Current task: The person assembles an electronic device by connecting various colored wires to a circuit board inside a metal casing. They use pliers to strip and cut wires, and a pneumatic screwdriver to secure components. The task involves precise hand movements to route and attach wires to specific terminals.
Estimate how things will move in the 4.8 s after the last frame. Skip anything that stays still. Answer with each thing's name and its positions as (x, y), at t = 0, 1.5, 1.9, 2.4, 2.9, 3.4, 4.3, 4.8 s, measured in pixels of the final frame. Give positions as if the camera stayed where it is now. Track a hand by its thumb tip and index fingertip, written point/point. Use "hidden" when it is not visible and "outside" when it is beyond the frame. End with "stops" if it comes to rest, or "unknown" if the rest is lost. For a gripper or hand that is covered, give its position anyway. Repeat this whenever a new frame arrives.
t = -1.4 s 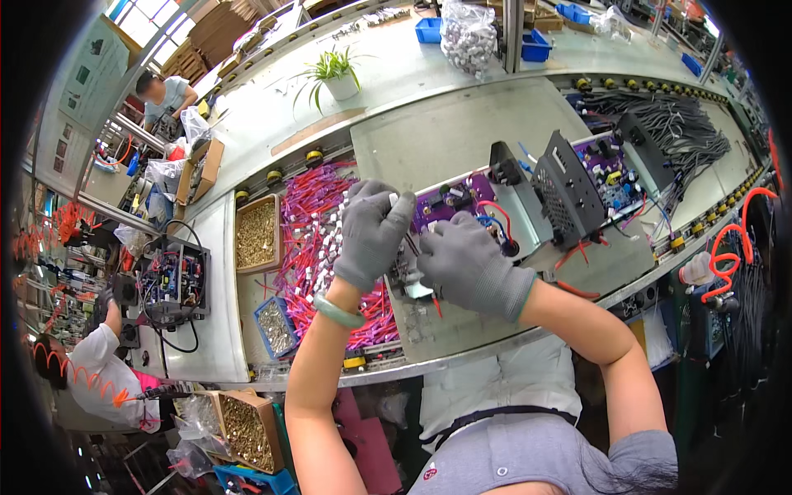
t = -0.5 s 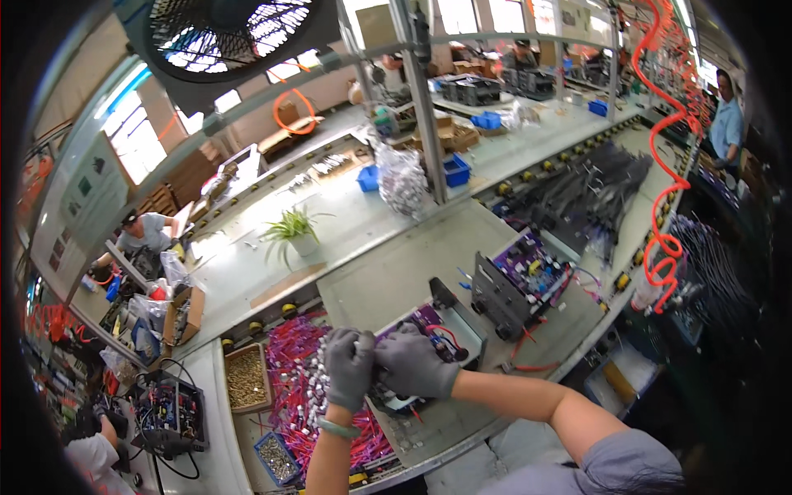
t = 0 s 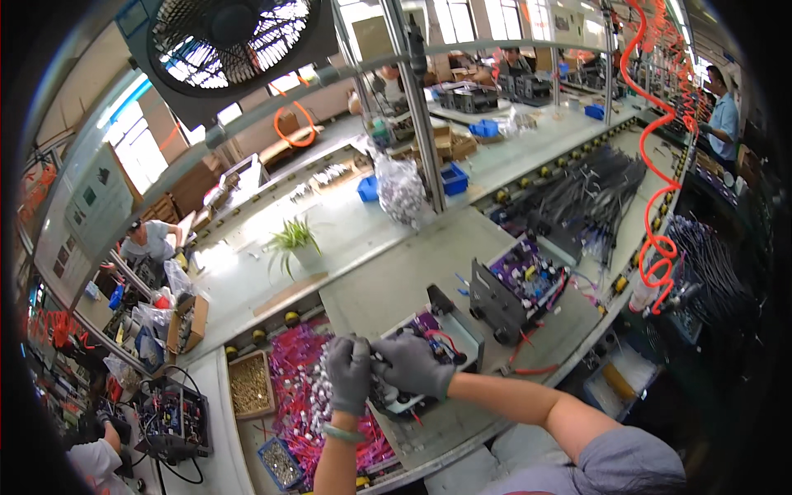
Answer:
left hand: (361, 341)/(364, 347) (359, 364)/(358, 348) (357, 365)/(354, 347) (354, 367)/(357, 354) (351, 369)/(351, 360) (360, 375)/(344, 360) (363, 385)/(362, 372) (373, 375)/(364, 372)
right hand: (373, 364)/(374, 353) (386, 359)/(380, 357) (381, 363)/(384, 361) (383, 373)/(382, 370) (381, 370)/(367, 365) (395, 391)/(383, 386) (386, 374)/(383, 368) (380, 373)/(379, 373)

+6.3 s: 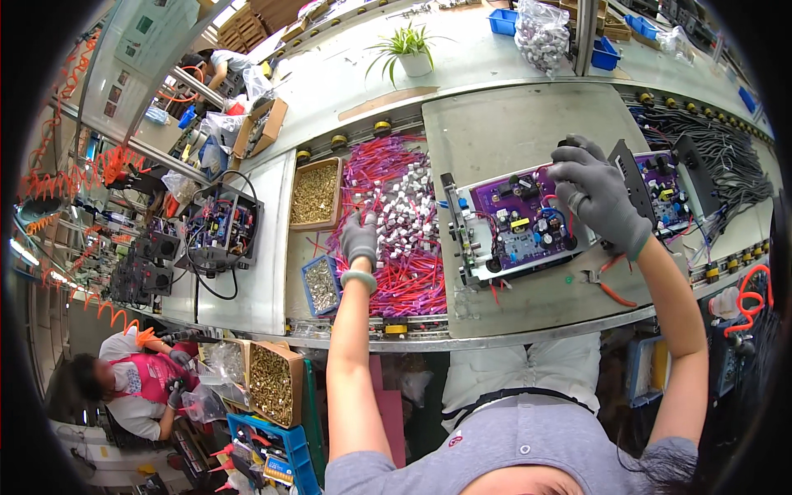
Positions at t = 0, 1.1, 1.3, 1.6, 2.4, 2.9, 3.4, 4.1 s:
metal chassis with purple circuit board: (520, 223) (541, 225) (541, 225) (541, 225) (531, 222) (523, 222) (530, 221) (517, 223)
small white connector: hidden (524, 163) (534, 166) (532, 168) hidden hidden (470, 195) (463, 199)
left hand: (368, 209)/(356, 214) (528, 178)/(523, 168) (535, 173)/(536, 157) (519, 168)/(525, 158) (499, 214)/(490, 210) (495, 176)/(487, 181) (470, 184)/(471, 174) (459, 211)/(451, 198)
right hand: (561, 189)/(561, 178) (535, 171)/(529, 157) (540, 165)/(530, 182) (535, 182)/(533, 173) (554, 197)/(556, 189) (552, 198)/(554, 190) (481, 198)/(474, 189) (485, 200)/(484, 198)

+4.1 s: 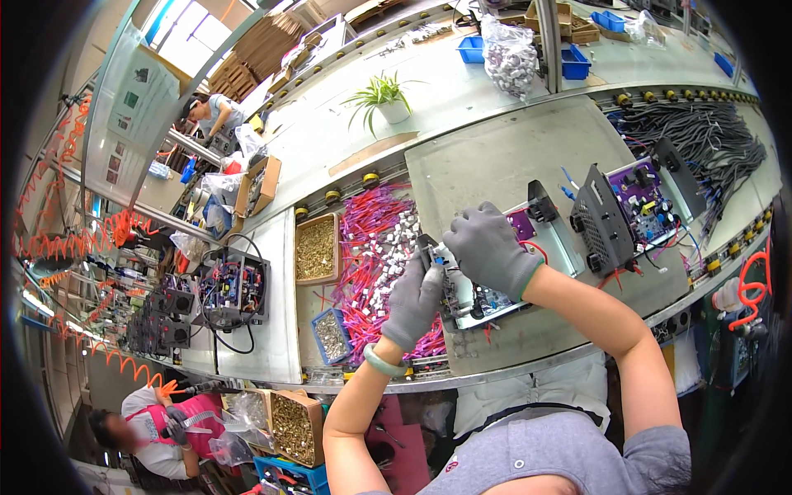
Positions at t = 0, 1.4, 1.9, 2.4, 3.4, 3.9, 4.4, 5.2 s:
red wire with purple terminal sleeves: hidden hidden (395, 279) (491, 228) (496, 234) (497, 238) (501, 246) (512, 237)
red wire with purple terminal sleeves: hidden hidden (386, 274) (545, 212) (514, 219) (514, 226) (510, 230) (559, 258)
left hand: (436, 266)/(430, 251) (415, 317)/(399, 316) (388, 271)/(393, 263) (492, 223)/(491, 217) (507, 261)/(504, 250) (510, 264)/(504, 252) (509, 268)/(505, 257) (509, 269)/(512, 265)
right hand: (461, 249)/(460, 247) (541, 194)/(537, 183) (490, 241)/(476, 224) (532, 234)/(532, 228) (516, 239)/(528, 232) (519, 246)/(527, 237) (531, 260)/(530, 250) (556, 260)/(544, 254)

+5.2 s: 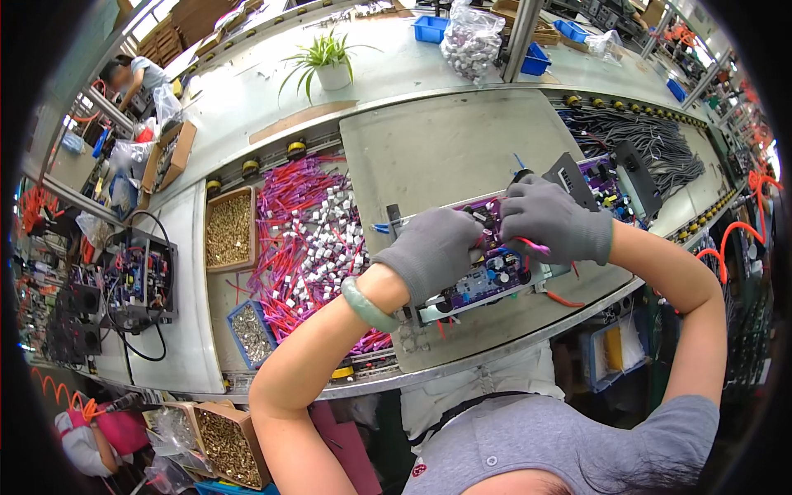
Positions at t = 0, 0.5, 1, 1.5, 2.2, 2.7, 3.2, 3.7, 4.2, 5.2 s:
metal chassis with purple circuit board: (473, 260) (473, 260) (473, 260) (473, 260) (473, 260) (473, 260) (473, 260) (473, 251) (469, 251) (454, 252)
red wire with purple terminal sleeves: (478, 219) (480, 223) (483, 195) (465, 205) (493, 224) (499, 229) (509, 216) (498, 201) (518, 206) (504, 207)
red wire with purple terminal sleeves: (530, 244) (518, 270) (510, 206) (508, 207) (508, 211) (512, 208) hidden hidden hidden hidden
left hand: (474, 253)/(475, 249) (477, 254)/(473, 249) (489, 227)/(475, 217) (479, 235)/(468, 227) (471, 248)/(477, 226) (477, 237)/(484, 219) (507, 227)/(499, 219) (499, 206)/(480, 204) (495, 215)/(484, 216) (488, 215)/(477, 213)
right hand: (524, 246)/(514, 238) (512, 249)/(506, 243) (506, 225)/(511, 217) (506, 224)/(511, 217) (502, 232)/(505, 219) (506, 226)/(509, 217) (526, 215)/(529, 204) (530, 200)/(529, 177) (530, 204)/(526, 188) (513, 208)/(512, 183)

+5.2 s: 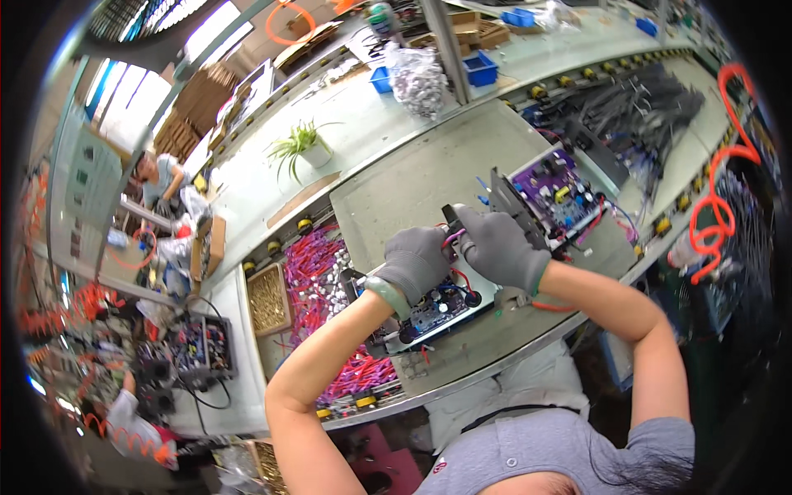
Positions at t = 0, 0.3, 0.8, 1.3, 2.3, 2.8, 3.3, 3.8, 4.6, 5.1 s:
metal chassis with purple circuit board: (427, 288) (424, 288) (424, 294) (419, 296) (428, 297) (436, 286) (338, 327) stops
metal chassis with purple circuit board: (557, 192) (557, 192) (557, 192) (557, 192) (557, 192) (557, 192) (565, 200) (487, 240) (487, 248) (482, 245)
gray-green conveyor pallet: (455, 233) (455, 233) (455, 233) (455, 233) (455, 233) (455, 233) (465, 235) (415, 260) stops
red wire with purple terminal sleeves: (450, 240) (441, 270) (441, 270) (441, 270) hidden hidden hidden hidden hidden hidden
red wire with purple terminal sleeves: hidden (427, 244) (426, 250) (426, 252) (443, 236) (452, 229) hidden hidden hidden hidden
left hand: (444, 250)/(438, 249) (427, 248)/(428, 237) (433, 246)/(430, 251) (435, 248)/(432, 253) (446, 239)/(441, 247) (447, 235)/(444, 237) (528, 217)/(516, 183) (457, 267)/(433, 220) (442, 260)/(423, 225) (436, 267)/(418, 229)
right hand: (462, 237)/(459, 214) (467, 243)/(462, 207) (467, 246)/(463, 207) (468, 247)/(462, 211) (468, 242)/(455, 211) (476, 230)/(460, 204) (584, 156)/(582, 128) (521, 190)/(519, 146) (474, 180)/(464, 173) (489, 192)/(484, 190)

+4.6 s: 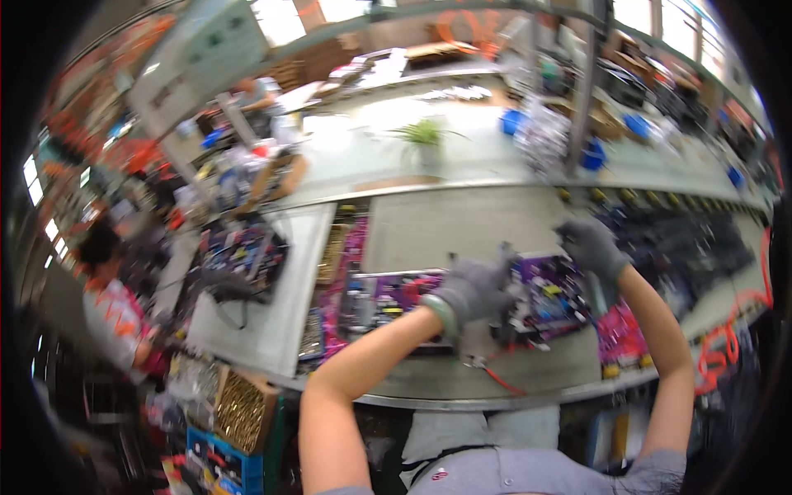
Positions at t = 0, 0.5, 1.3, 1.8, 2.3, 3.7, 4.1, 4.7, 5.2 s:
left hand: (516, 289)/(511, 255) (508, 293)/(506, 256) (510, 293)/(508, 256) (533, 291)/(533, 258) (549, 389)/(555, 378) (527, 306)/(518, 263) (523, 313)/(518, 270) (524, 309)/(517, 271) (522, 286)/(492, 275)
right hand: (562, 240)/(557, 231) (568, 255)/(564, 252) (565, 256)/(565, 249) (595, 336)/(584, 326) (569, 281)/(566, 278) (567, 282)/(569, 282) (575, 289)/(578, 286) (568, 292)/(565, 289) (566, 320)/(562, 312)

